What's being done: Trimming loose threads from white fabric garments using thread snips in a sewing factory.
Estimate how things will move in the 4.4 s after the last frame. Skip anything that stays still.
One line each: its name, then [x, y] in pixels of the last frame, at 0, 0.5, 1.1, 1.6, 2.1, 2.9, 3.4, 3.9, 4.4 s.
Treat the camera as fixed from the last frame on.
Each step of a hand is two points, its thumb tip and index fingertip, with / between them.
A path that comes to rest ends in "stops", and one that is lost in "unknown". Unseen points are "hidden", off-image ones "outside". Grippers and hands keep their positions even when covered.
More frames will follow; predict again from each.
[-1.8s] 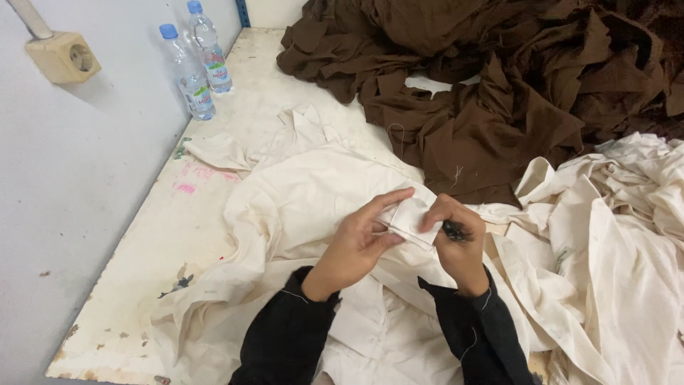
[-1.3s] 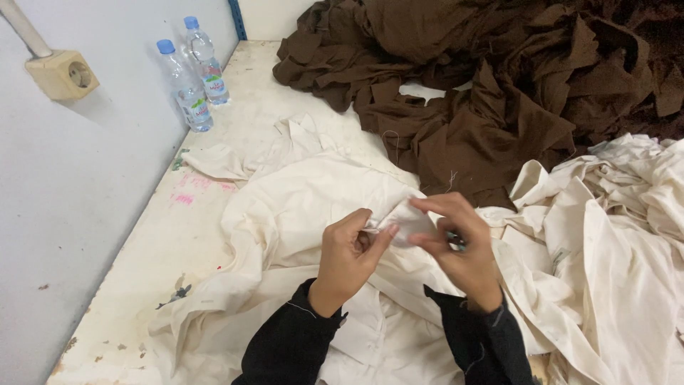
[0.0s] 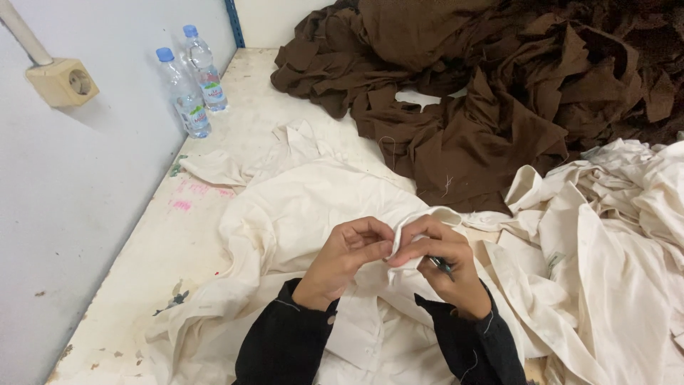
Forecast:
black thread snips: [442, 266] [411, 270] [446, 241] [434, 248] [433, 247] [548, 228] [446, 306] [397, 347] [402, 341]
off-white long-sleeved shirt: [318, 274] [320, 275] [320, 275] [318, 275] [321, 274] [324, 280] [325, 292] [326, 302] [326, 293]
left hand: [394, 243]/[396, 237] [357, 220]/[351, 230] [409, 252]/[374, 237] [387, 246]/[357, 247] [384, 237]/[356, 233] [326, 339]/[318, 310] [325, 362]/[310, 322] [328, 384]/[319, 357] [327, 362]/[326, 344]
right hand: [414, 256]/[391, 260] [385, 264]/[371, 269] [407, 224]/[416, 232] [396, 232]/[400, 247] [401, 231]/[397, 236] [521, 191]/[528, 182] [422, 290]/[414, 284] [397, 350]/[384, 324] [393, 348]/[387, 328]

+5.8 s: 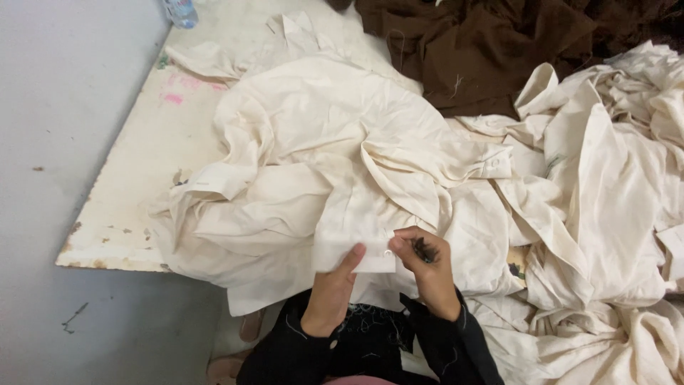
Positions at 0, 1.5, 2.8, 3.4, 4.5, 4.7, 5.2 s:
black thread snips: [424, 250] [434, 121] [419, 100] [449, 111] [462, 110] [469, 98] [460, 98]
off-white long-sleeved shirt: [326, 184] [324, 148] [328, 150] [325, 163] [323, 150] stops
left hand: [361, 245]/[361, 222] [388, 131]/[377, 119] [374, 127]/[364, 106] [369, 162]/[370, 154] [317, 85]/[324, 64] [355, 85]/[340, 64] [345, 87]/[345, 83]
right hand: [392, 238]/[389, 244] [430, 124]/[442, 113] [408, 106]/[419, 92] [411, 99]/[427, 78] [428, 86]/[448, 64] [436, 75]/[458, 35] [435, 83]/[433, 76]

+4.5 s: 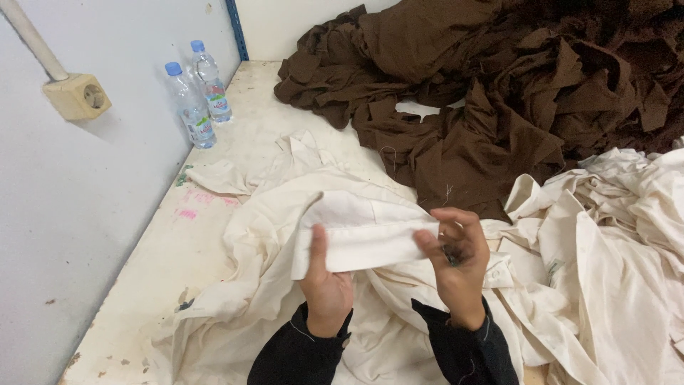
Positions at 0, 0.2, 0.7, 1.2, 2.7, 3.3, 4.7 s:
black thread snips: [452, 253] [457, 244] [449, 234] [439, 288] [424, 258] [443, 246] [477, 214]
left hand: [320, 232]/[326, 205] [354, 232]/[340, 208] [345, 228]/[345, 216] [388, 246]/[373, 231] [390, 254]/[389, 253] [389, 252]/[387, 249] [379, 237]/[396, 230]
right hand: [419, 231]/[434, 213] [424, 221]/[439, 192] [425, 220]/[422, 215] [401, 264]/[396, 260] [412, 263]/[417, 241] [420, 252]/[427, 229] [464, 195]/[463, 207]

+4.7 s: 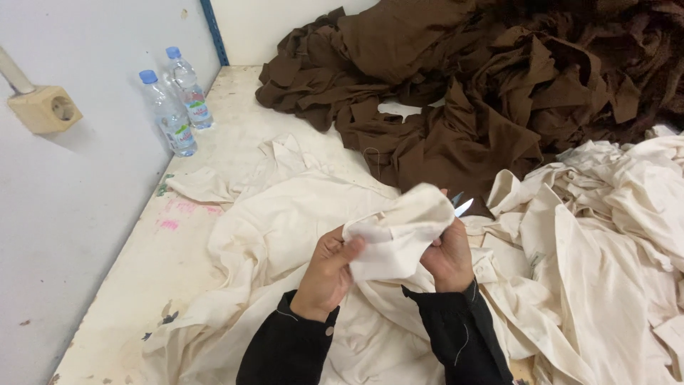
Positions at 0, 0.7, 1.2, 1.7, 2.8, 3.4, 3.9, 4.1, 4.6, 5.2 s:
black thread snips: [457, 211] [431, 218] [453, 214] [475, 219] [422, 276] [417, 264] [430, 257] [434, 259] [397, 269] [478, 318]
off-white long-sleeved shirt: [315, 287] [311, 282] [315, 283] [313, 284] [305, 275] [310, 275] [305, 270] [303, 267] [295, 309] [293, 331]
left hand: [361, 238]/[378, 230] [377, 255]/[374, 216] [365, 231]/[384, 245] [351, 222]/[347, 233] [377, 252]/[379, 232] [378, 253]/[380, 241] [367, 246]/[373, 251] [362, 254]/[373, 253] [295, 298]/[321, 308] outside/[324, 359]
right hand: [445, 192]/[444, 205] [417, 201]/[414, 179] [430, 207]/[418, 179] [443, 210]/[434, 193] [383, 238]/[388, 246] [386, 244]/[388, 246] [397, 241]/[392, 246] [401, 240]/[398, 235] [366, 280]/[364, 279] [427, 326]/[394, 328]

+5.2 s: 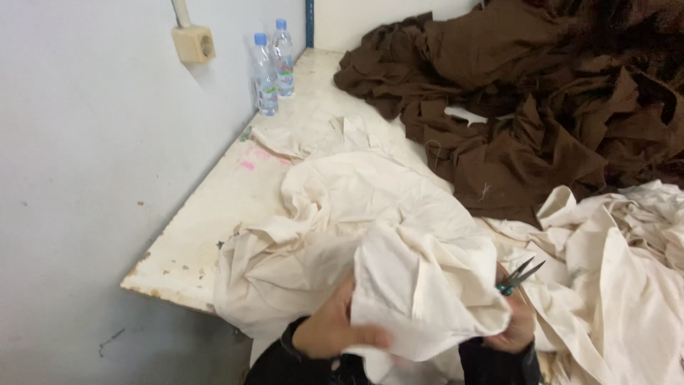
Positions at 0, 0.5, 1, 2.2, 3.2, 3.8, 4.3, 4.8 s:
black thread snips: [516, 278] [443, 291] [444, 286] [455, 266] [468, 322] [437, 319] [417, 326] [413, 345]
off-white long-sleeved shirt: [358, 244] [364, 247] [364, 239] [367, 237] [366, 231] [366, 230] [375, 237] [377, 239]
left hand: [390, 324]/[388, 258] [391, 271]/[386, 256] [415, 280]/[403, 278] [400, 352]/[388, 333] [380, 297]/[393, 299] [393, 292]/[396, 295] [382, 319]/[392, 297] [383, 327]/[375, 326]
right hand: [466, 278]/[436, 273] [434, 282]/[419, 269] [430, 279]/[420, 279] [441, 247]/[438, 259] [434, 293]/[439, 300] [406, 300]/[408, 292] [392, 321]/[387, 314] [391, 339]/[384, 322]

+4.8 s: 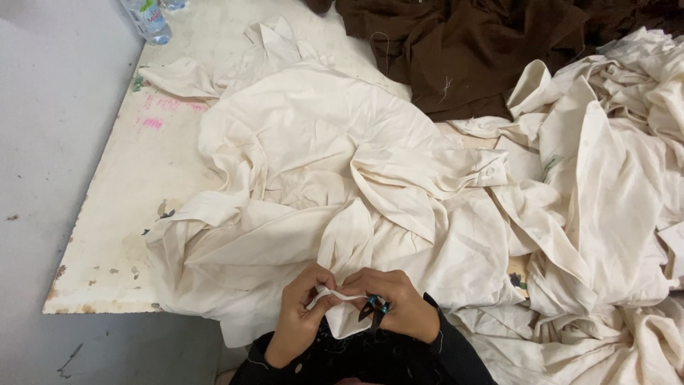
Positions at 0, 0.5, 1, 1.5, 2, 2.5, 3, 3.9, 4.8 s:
black thread snips: [374, 308] [383, 287] [530, 182] [409, 245] [390, 156] [388, 151] [413, 102] [465, 119] [451, 128]
off-white long-sleeved shirt: [315, 195] [314, 190] [322, 195] [327, 188] [320, 132] [319, 135] [318, 122] [304, 104] [314, 103]
left hand: [341, 292]/[333, 293] [355, 292]/[351, 278] [257, 255]/[212, 209] [253, 237]/[223, 201] [239, 154]/[226, 126] [343, 212]/[332, 222] [390, 166]/[393, 171] [391, 126]/[398, 103] [374, 154]/[375, 139]
right hand: [350, 306]/[338, 292] [363, 272]/[360, 265] [509, 175]/[514, 166] [401, 249]/[385, 220] [384, 161]/[374, 140] [388, 157]/[379, 141] [386, 98]/[388, 95] [421, 100]/[420, 96] [431, 107]/[435, 113]

